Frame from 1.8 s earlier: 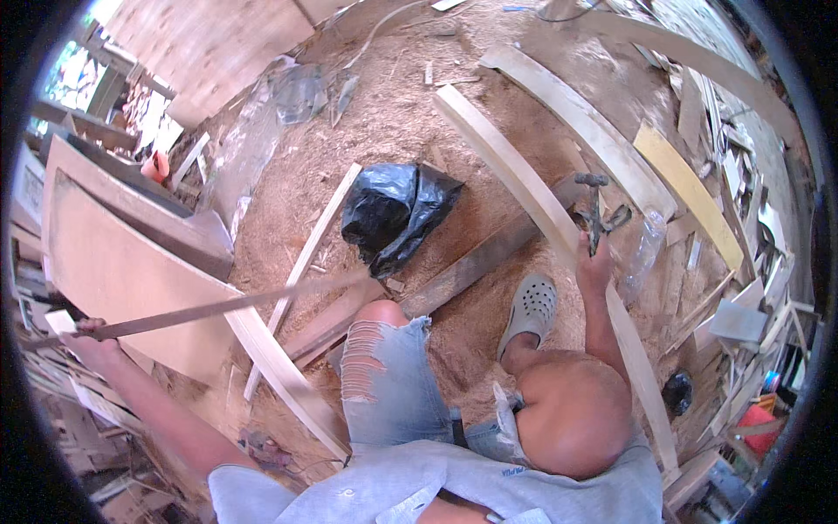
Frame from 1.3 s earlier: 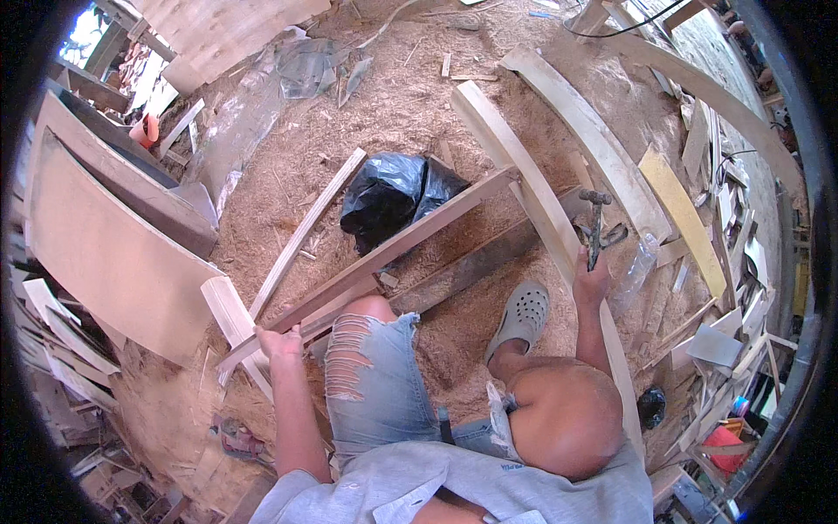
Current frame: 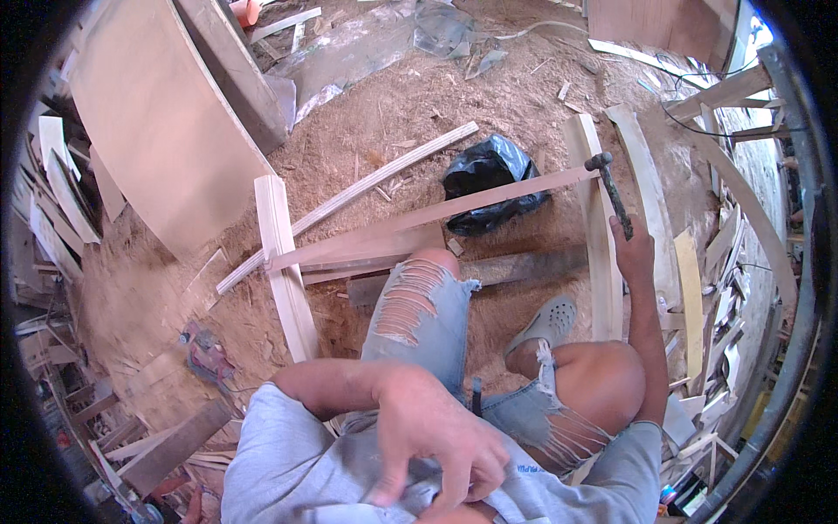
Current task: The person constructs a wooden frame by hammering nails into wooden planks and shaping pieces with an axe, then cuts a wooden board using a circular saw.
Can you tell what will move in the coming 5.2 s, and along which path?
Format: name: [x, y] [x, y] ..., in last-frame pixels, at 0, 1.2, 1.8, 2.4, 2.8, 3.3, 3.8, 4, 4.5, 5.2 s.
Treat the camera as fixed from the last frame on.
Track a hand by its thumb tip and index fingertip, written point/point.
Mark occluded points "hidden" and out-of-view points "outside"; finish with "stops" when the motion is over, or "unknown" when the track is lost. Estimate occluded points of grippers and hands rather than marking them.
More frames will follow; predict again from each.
hammer: [611, 191] [629, 187] [629, 176] [592, 137] [593, 137] [592, 148] stops
flat reddish wooden slat: [439, 211] [477, 205] [503, 234] [446, 312] [453, 306] [504, 243] [515, 251] [512, 252] [541, 225] [561, 198]
thick curved wooden beam: [285, 278] [285, 278] [271, 318] [270, 323] [274, 318] [265, 320] [266, 308] [256, 307] [390, 211] [390, 211]
left hand: [384, 509]/[429, 501] [332, 269]/[328, 255] [231, 291]/[234, 288] [238, 289]/[239, 292] [243, 286]/[242, 290] [238, 286]/[237, 290] [241, 291]/[239, 292] [229, 291]/[224, 293] [483, 223]/[482, 209] [594, 235]/[589, 220]
right hand: [614, 220]/[623, 222] [624, 217]/[633, 218] [611, 211]/[610, 213] [597, 169]/[606, 171] [594, 173]/[609, 175] [611, 208]/[611, 205] [615, 235]/[615, 232] [611, 230]/[610, 229] [611, 233]/[611, 232] [618, 226]/[617, 226]

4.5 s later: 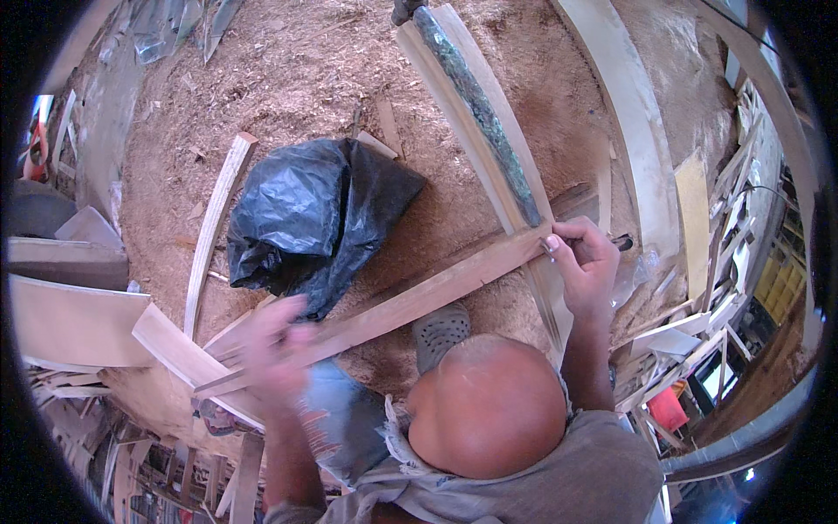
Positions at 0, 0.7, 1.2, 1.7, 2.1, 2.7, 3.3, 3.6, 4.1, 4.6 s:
hammer: [477, 105] [477, 105] [470, 99] [466, 97] [468, 96] [466, 91] stops
flat reddish wooden slat: [380, 318] [378, 318] [371, 324] [370, 321] [368, 321] stops
left hand: [301, 327]/[292, 305] [502, 283]/[495, 236] [501, 282]/[505, 221] [503, 280]/[510, 221] unknown
right hand: [547, 238]/[549, 229] [560, 231]/[559, 223] [530, 195]/[532, 191] [532, 199]/[530, 199] [529, 201]/[533, 199] [531, 200]/[534, 203] [524, 202]/[528, 200] [527, 200]/[530, 189] [513, 211]/[523, 197] [512, 209]/[525, 198]

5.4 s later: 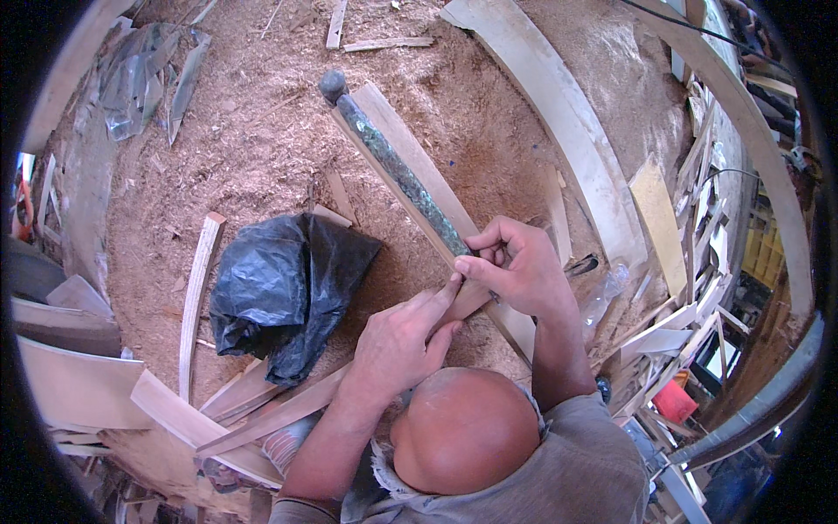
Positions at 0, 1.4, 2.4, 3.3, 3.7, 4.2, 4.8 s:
hammer: [395, 165] [397, 164] [454, 106] [533, 317] [526, 298] [567, 317] [561, 322]
flat reddish wooden slat: [340, 381] [341, 382] [332, 381] [294, 396] stops
left hand: [456, 328]/[459, 272] [460, 321]/[441, 287] [466, 309]/[440, 291] [458, 293]/[425, 274] [456, 287]/[427, 268] [456, 285]/[424, 268] [464, 284]/[435, 267]
right hand: [461, 264]/[471, 250] [462, 261]/[482, 242] [493, 213]/[508, 192] [523, 377]/[533, 363] [525, 353]/[535, 341] [536, 388]/[545, 374] [546, 379]/[542, 366]

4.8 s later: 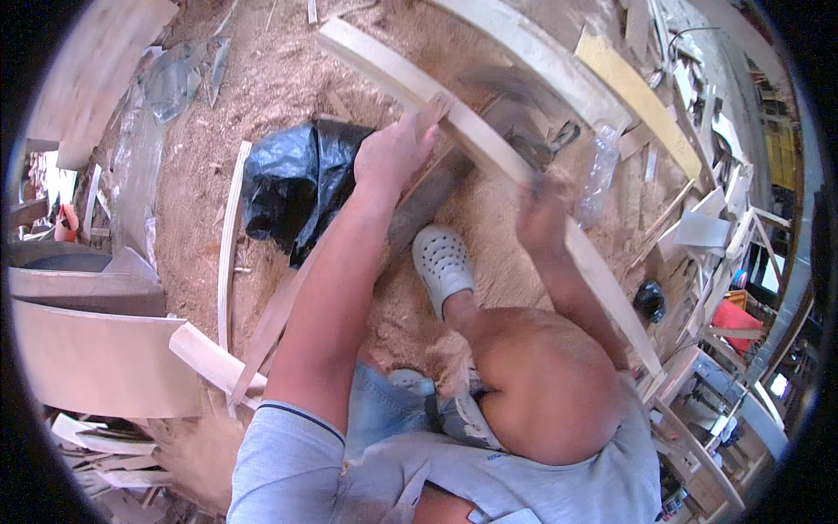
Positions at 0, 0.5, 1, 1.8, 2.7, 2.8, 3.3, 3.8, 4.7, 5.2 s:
hammer: [521, 131] [468, 130] [496, 109] [389, 36] [351, 56] [348, 56] [355, 48] [367, 52] [368, 59] [350, 53]
flat reddish wooden slat: [310, 265] [306, 266] [312, 261] [336, 251] [367, 263] [366, 264] [365, 264] [359, 285] [357, 281] [330, 258]
left hand: [432, 130]/[409, 130] [426, 135]/[404, 135] [428, 133]/[406, 128] [428, 135]/[403, 140] [440, 142]/[415, 144] [440, 141]/[415, 144] [441, 143]/[415, 146] [443, 140]/[415, 118] [443, 149]/[420, 118] [423, 142]/[404, 114]
right hand: [535, 190]/[532, 189] [493, 184]/[507, 181] [501, 178]/[512, 176] [431, 71]/[446, 67] [391, 84]/[407, 71] [387, 84]/[404, 71] [388, 79]/[408, 68] [399, 83]/[419, 72] [404, 91]/[419, 76] [385, 90]/[393, 71]

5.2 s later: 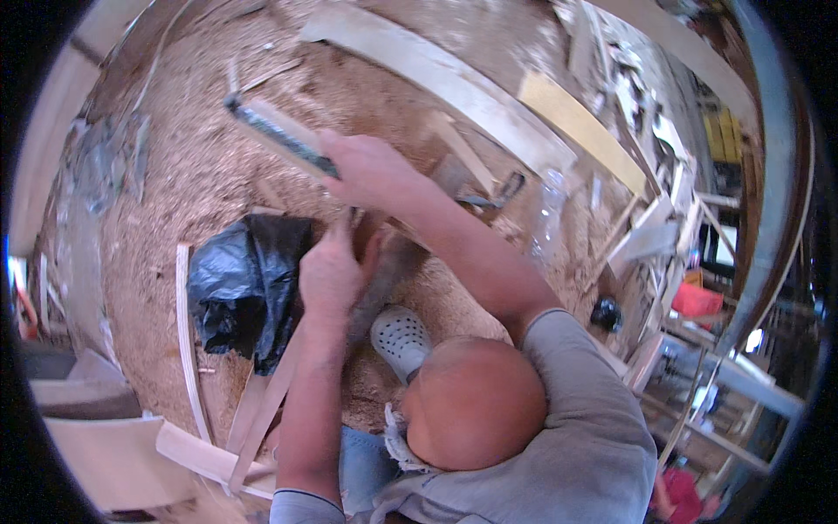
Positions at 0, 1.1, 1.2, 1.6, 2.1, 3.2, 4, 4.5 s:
hammer: [284, 136] [221, 131] [156, 193] [140, 430] [164, 442] [190, 442] [185, 443] [192, 444]
flat reddish wooden slat: [296, 351] [272, 387] [272, 387] [262, 388] [270, 388] [283, 399] [287, 408] [293, 412]
thick curved wooden beam: [229, 468] [229, 468] [229, 468] [254, 493] [241, 491] [237, 488] stops
left hand: [375, 236]/[351, 204] [244, 495]/[237, 506] [243, 486]/[237, 496] [241, 468]/[229, 473] [243, 469]/[232, 474] [249, 471]/[237, 475] stops
right hand: [328, 180]/[334, 155] [259, 187]/[263, 182] [184, 241]/[180, 215] [157, 457]/[142, 434] [184, 456]/[170, 449] [206, 461]/[198, 454] [198, 464]/[190, 454] [213, 470]/[204, 458]

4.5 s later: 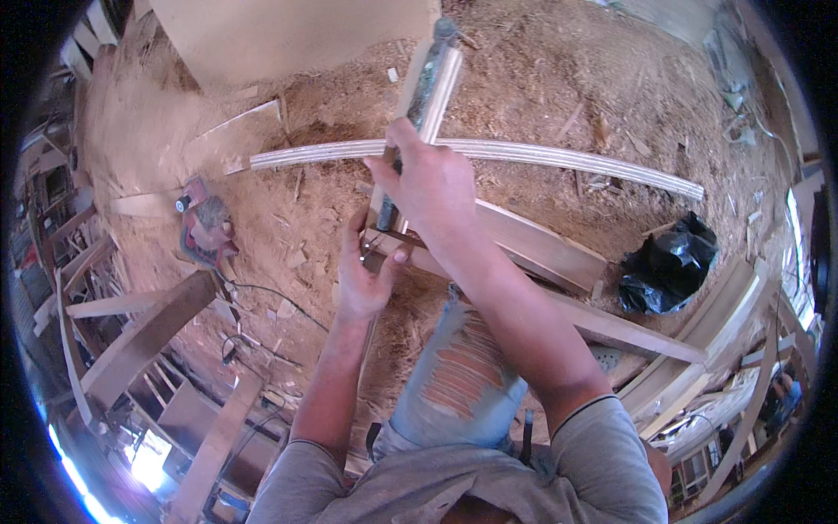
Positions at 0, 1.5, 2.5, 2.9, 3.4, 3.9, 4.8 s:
hammer: [416, 115] [582, 355] [590, 343] [590, 343] [590, 343] [590, 343] [550, 360]
flat reddish wooden slat: [543, 303] [602, 309] [545, 294] [535, 291] stops
thin curved plywood strip: [484, 149] [484, 149] [507, 137] [511, 158] [475, 214] [488, 231] [461, 225]
thick curved wooden beam: [384, 229] [378, 265] [366, 245] [368, 236] [368, 237] [374, 241] [375, 254]
left hand: [404, 250]/[369, 207] [393, 213]/[364, 178] [381, 232]/[354, 212] [381, 269]/[351, 241] [377, 269]/[349, 243] [383, 267]/[351, 225] [390, 255]/[359, 201]
right hand: [372, 164]/[397, 144] [604, 399]/[610, 381] [558, 154]/[554, 132] [558, 178]/[557, 159] [512, 238]/[519, 211] [532, 262]/[535, 233] [559, 377]/[567, 343]

